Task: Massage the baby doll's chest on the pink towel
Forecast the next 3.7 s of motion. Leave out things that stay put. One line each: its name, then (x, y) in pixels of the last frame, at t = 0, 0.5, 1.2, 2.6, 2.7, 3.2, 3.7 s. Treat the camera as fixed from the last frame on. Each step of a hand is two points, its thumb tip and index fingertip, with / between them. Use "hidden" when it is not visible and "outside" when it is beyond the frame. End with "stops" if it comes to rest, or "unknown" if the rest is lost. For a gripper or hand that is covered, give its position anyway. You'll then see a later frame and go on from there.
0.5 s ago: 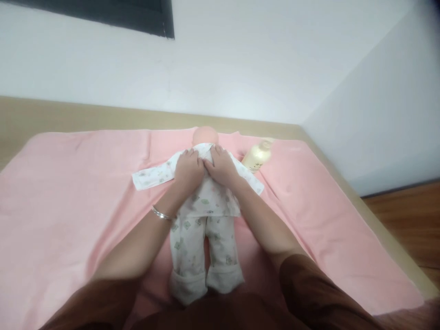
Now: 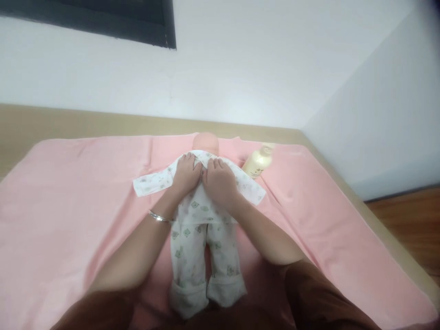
left hand: (198, 164)/(201, 164) (202, 170)/(204, 172) (198, 163)/(196, 157) stops

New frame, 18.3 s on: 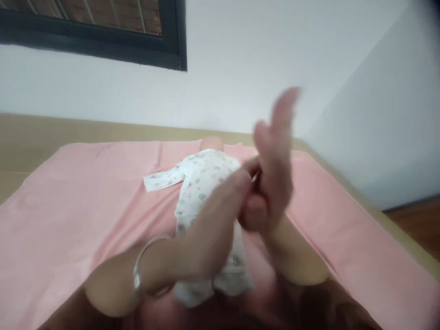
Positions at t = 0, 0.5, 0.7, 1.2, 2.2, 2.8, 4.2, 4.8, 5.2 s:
left hand: (231, 158)/(262, 168) (205, 158)/(209, 153) (206, 159)/(206, 152) (204, 160)/(207, 154) (201, 161)/(206, 154) (202, 160)/(205, 154) (206, 159)/(208, 152) (211, 163)/(208, 153) (205, 154)/(206, 157)
right hand: (244, 178)/(228, 119) (213, 165)/(208, 157) (216, 165)/(220, 155) (215, 161)/(216, 151) (205, 177)/(208, 160) (206, 175)/(208, 159) (213, 171)/(210, 159) (216, 159)/(218, 150) (210, 168)/(212, 155)

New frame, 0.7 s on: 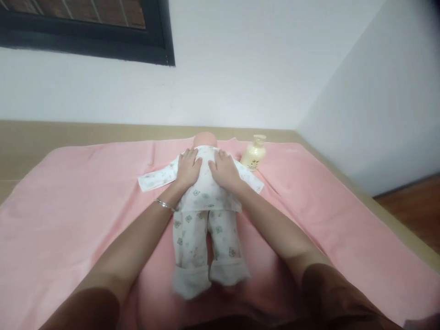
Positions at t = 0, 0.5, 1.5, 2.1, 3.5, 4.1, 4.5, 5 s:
left hand: (200, 159)/(200, 151) (198, 160)/(201, 153) (195, 160)/(199, 154) (195, 160)/(198, 153) (200, 159)/(201, 151) (205, 162)/(201, 153) (198, 153)/(200, 157) (203, 162)/(205, 163)
right hand: (210, 164)/(214, 153) (209, 160)/(209, 150) (199, 176)/(201, 160) (200, 174)/(201, 159) (207, 170)/(203, 158) (209, 158)/(211, 149) (203, 167)/(206, 154) (208, 159)/(213, 155)

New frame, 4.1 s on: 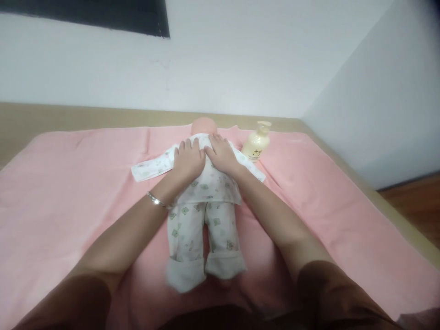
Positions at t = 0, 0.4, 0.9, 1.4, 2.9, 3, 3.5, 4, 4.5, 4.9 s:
left hand: (201, 150)/(198, 140) (195, 141)/(197, 145) (200, 150)/(202, 152) (199, 146)/(198, 142) (199, 152)/(202, 155) (197, 149)/(200, 153) (195, 146)/(197, 140) (197, 151)/(199, 150) (193, 142)/(196, 149) (200, 155)/(201, 155)
right hand: (206, 147)/(209, 137) (200, 156)/(203, 141) (206, 147)/(211, 144) (205, 151)/(210, 143) (208, 147)/(212, 146) (206, 152)/(209, 150) (205, 149)/(209, 141) (205, 150)/(207, 139) (205, 156)/(206, 155) (206, 148)/(206, 144)

